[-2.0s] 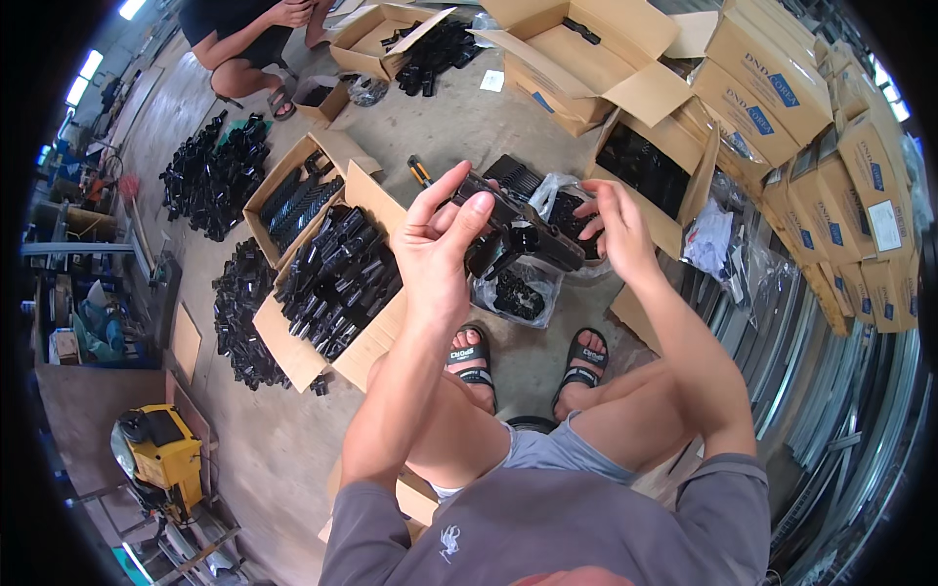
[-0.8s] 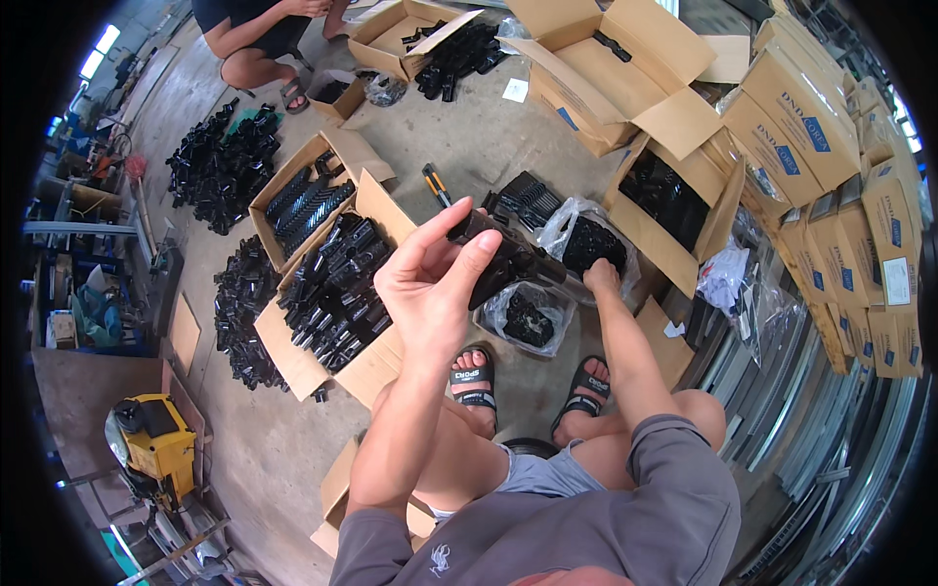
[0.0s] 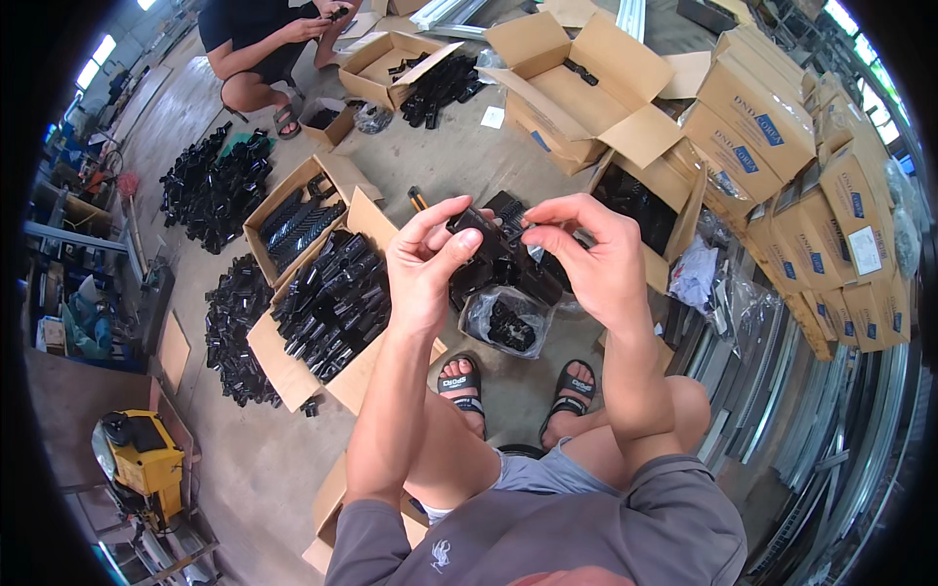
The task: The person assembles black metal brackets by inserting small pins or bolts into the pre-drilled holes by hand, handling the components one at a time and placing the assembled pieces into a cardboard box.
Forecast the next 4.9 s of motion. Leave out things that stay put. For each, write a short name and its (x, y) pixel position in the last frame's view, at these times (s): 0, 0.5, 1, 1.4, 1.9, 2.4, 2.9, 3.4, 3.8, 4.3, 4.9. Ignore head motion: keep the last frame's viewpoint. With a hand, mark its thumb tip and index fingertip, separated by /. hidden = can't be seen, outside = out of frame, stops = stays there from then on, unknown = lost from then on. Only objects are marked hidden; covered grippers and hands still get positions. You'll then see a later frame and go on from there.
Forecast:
black metal pipe bracket: (498, 249) (514, 268) (530, 273) (530, 265) (519, 263) (522, 303) (529, 248) (534, 209) (499, 245) (529, 277) (528, 277)
small dark bolt: (522, 226) (532, 238) (549, 233) (547, 227) hidden hidden hidden hidden hidden hidden hidden
left hand: (477, 237)/(468, 199) (511, 240)/(502, 209) (528, 240)/(519, 207) (527, 234)/(516, 205) (524, 244)/(495, 217) (507, 282)/(523, 275) (483, 246)/(494, 249) (504, 225)/(515, 228) (460, 250)/(468, 232) (519, 287)/(512, 260) (529, 289)/(512, 257)
right hand: (530, 233)/(536, 216) (540, 250)/(550, 240) (557, 239)/(558, 228) (554, 239)/(555, 229) (523, 260)/(531, 244) (536, 285)/(525, 278) (506, 306)/(513, 298) (528, 307)/(533, 298) (517, 245)/(522, 234) (546, 282)/(543, 267) (547, 286)/(549, 270)

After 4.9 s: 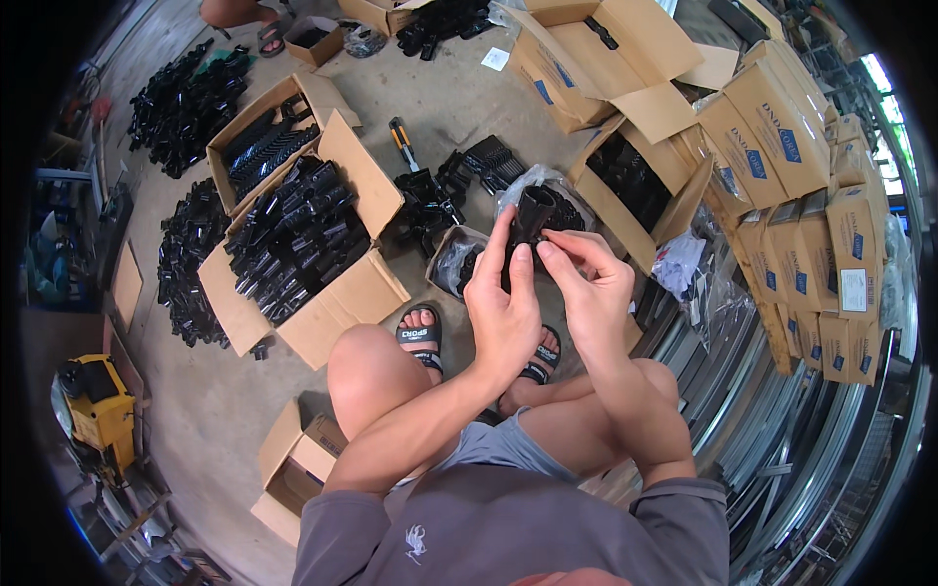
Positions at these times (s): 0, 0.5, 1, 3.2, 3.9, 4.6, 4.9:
black metal pipe bracket: (525, 236) (522, 237) hidden (524, 236) (539, 260) (464, 263) (405, 214)
right hand: (545, 250)/(550, 233) (542, 248)/(547, 232) (544, 241)/(551, 237) (542, 246)/(550, 234) (578, 250)/(568, 242) (601, 231)/(592, 229) (594, 246)/(589, 241)

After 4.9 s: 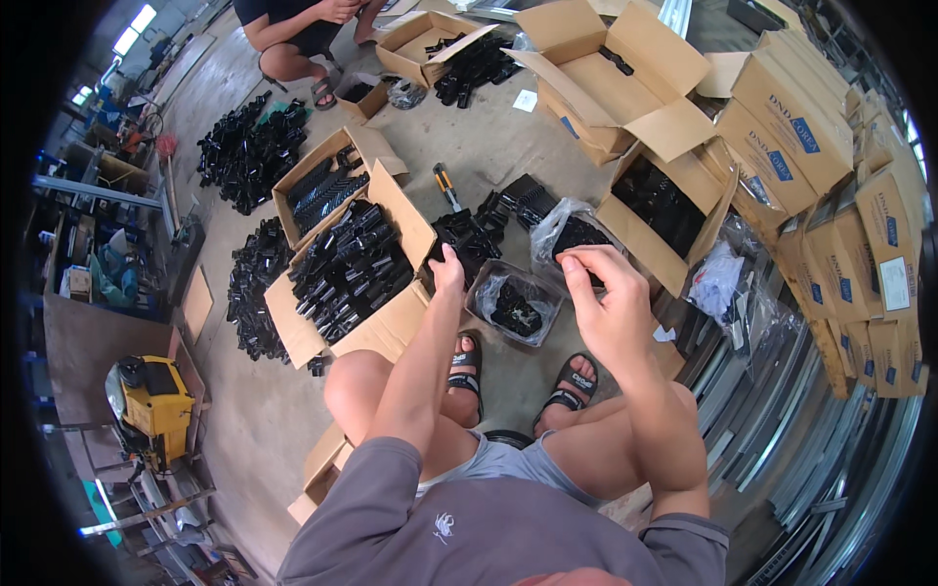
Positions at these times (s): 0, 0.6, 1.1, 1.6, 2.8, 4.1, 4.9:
black metal pipe bracket: hidden hidden hidden (506, 193) (531, 281) (549, 285) (539, 286)
left hand: (437, 252)/(428, 262) (508, 235)/(507, 219) (520, 225)/(522, 220) (515, 210)/(517, 204) (531, 292)/(541, 286) (541, 319)/(547, 280) (535, 328)/(535, 277)
right hand: (565, 261)/(564, 257) (695, 242)/(666, 270) (638, 266)/(630, 272) (620, 267)/(615, 266) (542, 277)/(532, 280) (559, 267)/(565, 244) (554, 268)/(557, 248)

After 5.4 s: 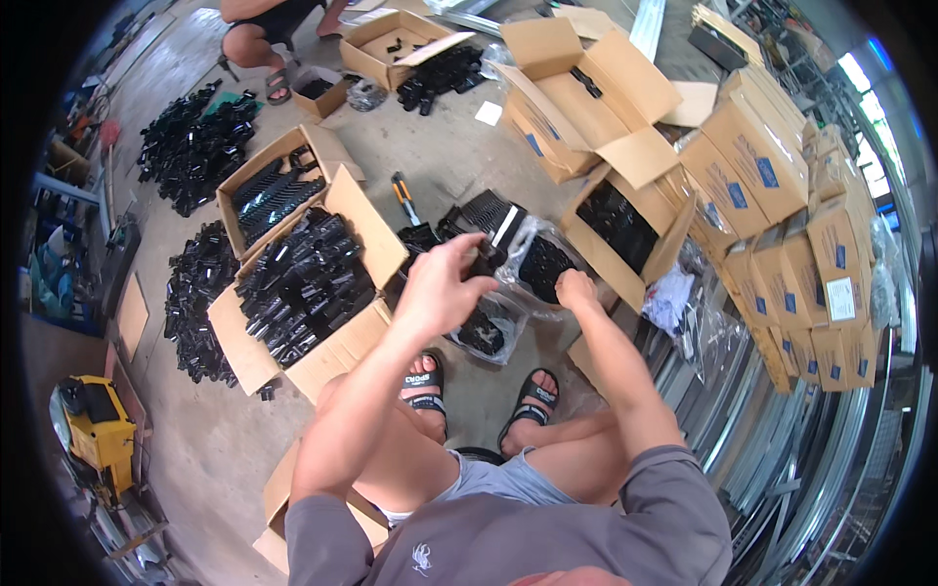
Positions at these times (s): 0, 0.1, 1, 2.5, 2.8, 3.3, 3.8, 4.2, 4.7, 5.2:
black metal pipe bracket: (492, 252) (505, 256) (548, 308) (523, 265) (495, 236) (485, 226) (507, 263) (528, 309) (545, 326) (530, 303)
small metal nut: hidden hidden hidden hidden hidden hidden (551, 220) (573, 235) (581, 255) (567, 279)
left hand: (495, 286)/(486, 240) (498, 288)/(493, 246) (520, 326)/(526, 311) (504, 299)/(523, 240) (500, 277)/(490, 207) (467, 267)/(464, 189) (485, 300)/(493, 226) (502, 340)/(521, 270) (523, 361)/(542, 290) (526, 345)/(516, 269)
right hand: (562, 284)/(562, 284) (558, 280)/(558, 279) (575, 279)/(568, 277) (530, 324)/(530, 322) (485, 330)/(481, 328) (487, 332)/(485, 329) (567, 221)/(558, 194) (575, 260)/(572, 250) (596, 275)/(587, 260) (582, 289)/(583, 275)

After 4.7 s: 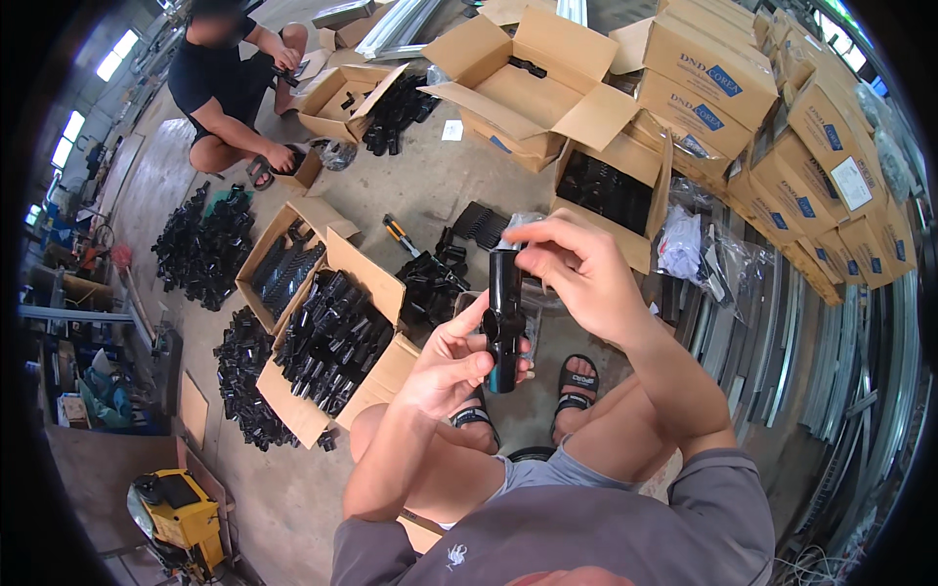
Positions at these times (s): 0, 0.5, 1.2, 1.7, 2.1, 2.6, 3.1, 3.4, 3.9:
black metal pipe bracket: (504, 319) (491, 301) (494, 303) (496, 304) (497, 305) (505, 306) (505, 306) (508, 308) (469, 288)
small metal nut: (509, 243) (506, 269) (506, 282) (509, 281) (511, 282) hidden hidden hidden hidden
left hand: (486, 357)/(497, 286) (498, 341)/(472, 275) (503, 344)/(470, 278) (506, 345)/(474, 280) (508, 348)/(475, 282) (513, 355)/(484, 285) (512, 353)/(482, 285) (513, 354)/(483, 285) (479, 330)/(447, 265)
right hand: (528, 257)/(518, 245) (524, 273)/(520, 261) (515, 288)/(511, 274) (522, 288)/(518, 271) (520, 283)/(527, 285) (519, 294)/(534, 301) (519, 292)/(534, 293) (522, 294)/(533, 288) (539, 241)/(542, 267)

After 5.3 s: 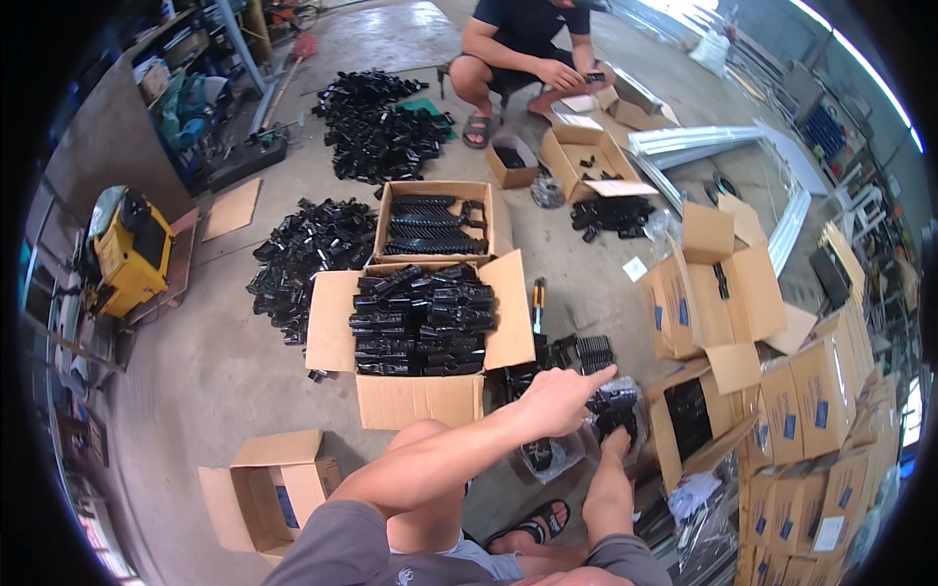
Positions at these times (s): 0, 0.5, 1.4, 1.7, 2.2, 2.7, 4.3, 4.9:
black metal pipe bracket: (602, 396) (608, 390) (598, 396) (598, 395) (609, 391) (624, 360) (633, 355) (638, 364)
left hand: (581, 413)/(612, 364) (586, 401)/(618, 353) (585, 407)/(614, 341) (587, 405)/(608, 348) (594, 400)/(601, 365) (610, 374)/(617, 359) (619, 374)/(632, 362) (621, 387)/(631, 351)
right hand: (609, 434)/(615, 431) (630, 430)/(635, 423) (608, 400)/(607, 390) (610, 395)/(610, 387) (617, 389)/(625, 382) (659, 381)/(651, 364) (635, 398)/(644, 391) (624, 393)/(633, 386)

